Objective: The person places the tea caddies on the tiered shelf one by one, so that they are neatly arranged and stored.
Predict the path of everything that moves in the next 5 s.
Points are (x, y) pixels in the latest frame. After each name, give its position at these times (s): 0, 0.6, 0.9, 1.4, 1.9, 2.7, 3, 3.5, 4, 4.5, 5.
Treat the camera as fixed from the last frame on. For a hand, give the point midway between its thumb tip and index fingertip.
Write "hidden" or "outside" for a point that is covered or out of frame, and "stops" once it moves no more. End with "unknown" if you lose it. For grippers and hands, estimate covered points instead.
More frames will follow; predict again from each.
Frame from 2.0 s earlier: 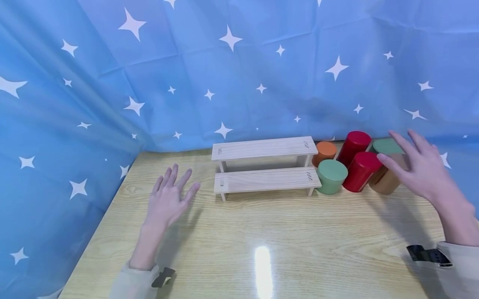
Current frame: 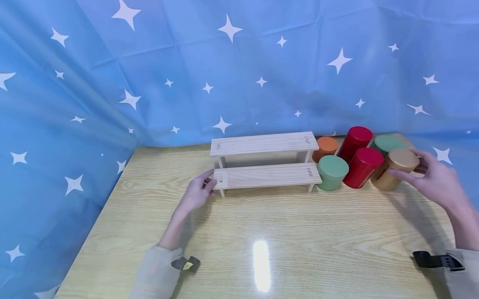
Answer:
gold cylindrical tea caddy: (394, 170) (421, 152) (429, 142) (385, 143) (334, 150) (271, 165) (260, 165) (245, 165) (234, 164) stops
right hand: (408, 160) (435, 141) (441, 132) (400, 136) (345, 146) (276, 158) (264, 159) (247, 158) (238, 156) (239, 156) (259, 148)

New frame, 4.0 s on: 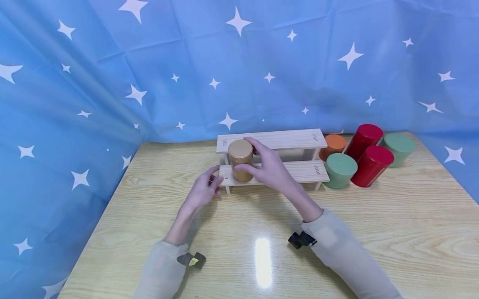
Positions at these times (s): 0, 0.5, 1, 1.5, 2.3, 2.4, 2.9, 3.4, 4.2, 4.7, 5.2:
tall red tea caddy: (373, 166) (373, 166) (373, 166) (373, 166) (373, 166) (373, 166) (373, 166) (373, 166) (372, 165) (382, 153) (389, 142)
right hand: (245, 153) (247, 153) (267, 145) (299, 140) (349, 145) (355, 145) (373, 147) (379, 150) (380, 160) (391, 146) (405, 134)

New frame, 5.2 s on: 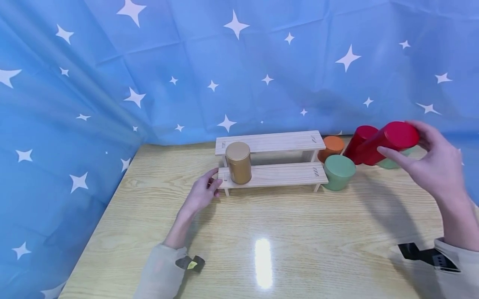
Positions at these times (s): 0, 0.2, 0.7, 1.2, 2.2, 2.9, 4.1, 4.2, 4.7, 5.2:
tall red tea caddy: (386, 144) (373, 146) (343, 153) (308, 159) (270, 160) stops
wide green tea caddy: (338, 173) (338, 173) (338, 173) (338, 173) (338, 173) (338, 173) (338, 173) (338, 173) (341, 173) (347, 162)
right hand: (402, 135) (389, 136) (353, 146) (317, 150) (276, 150) (288, 149) (342, 156) (344, 159) (342, 166) (353, 153)

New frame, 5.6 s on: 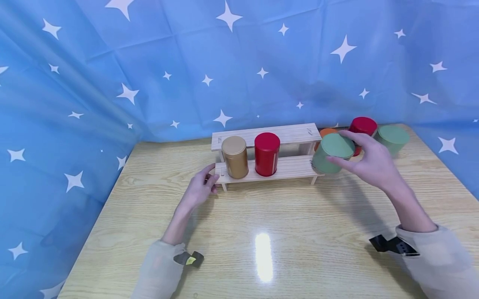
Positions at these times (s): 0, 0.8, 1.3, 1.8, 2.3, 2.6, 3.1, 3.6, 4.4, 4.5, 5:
wide green tea caddy: (332, 154) (300, 161) stops
wide green tea caddy: (391, 140) (391, 140) (391, 140) (391, 140) (391, 140) (391, 140) (391, 140) (389, 142) (390, 143) (392, 141) (401, 125)
right hand: (341, 146) (306, 154) (300, 151) (313, 145) (350, 127) (376, 121) (407, 124) (403, 134) (405, 136) (407, 135) (418, 118)

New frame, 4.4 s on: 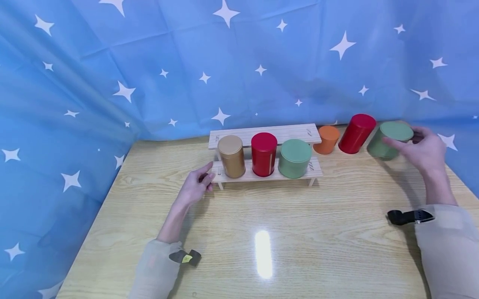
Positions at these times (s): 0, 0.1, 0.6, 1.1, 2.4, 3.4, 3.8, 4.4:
wide green tea caddy: (389, 140) (392, 139) (401, 122) (387, 115) (277, 105) (232, 122) (231, 125) (231, 125)
right hand: (404, 134) (407, 132) (417, 115) (402, 108) (287, 97) (237, 116) (236, 121) (261, 108)

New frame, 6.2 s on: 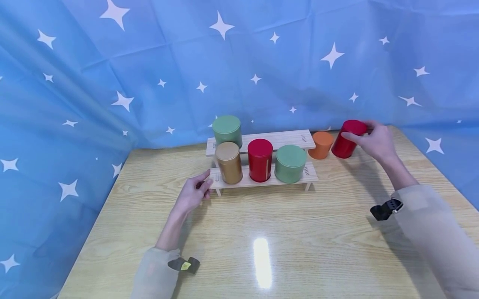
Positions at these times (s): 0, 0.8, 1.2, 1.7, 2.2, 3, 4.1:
tall red tea caddy: (349, 139) (340, 110) (300, 116) (268, 120) (260, 122) stops
right hand: (359, 127) (350, 97) (307, 100) (272, 107) (264, 112) (310, 108) (328, 140)

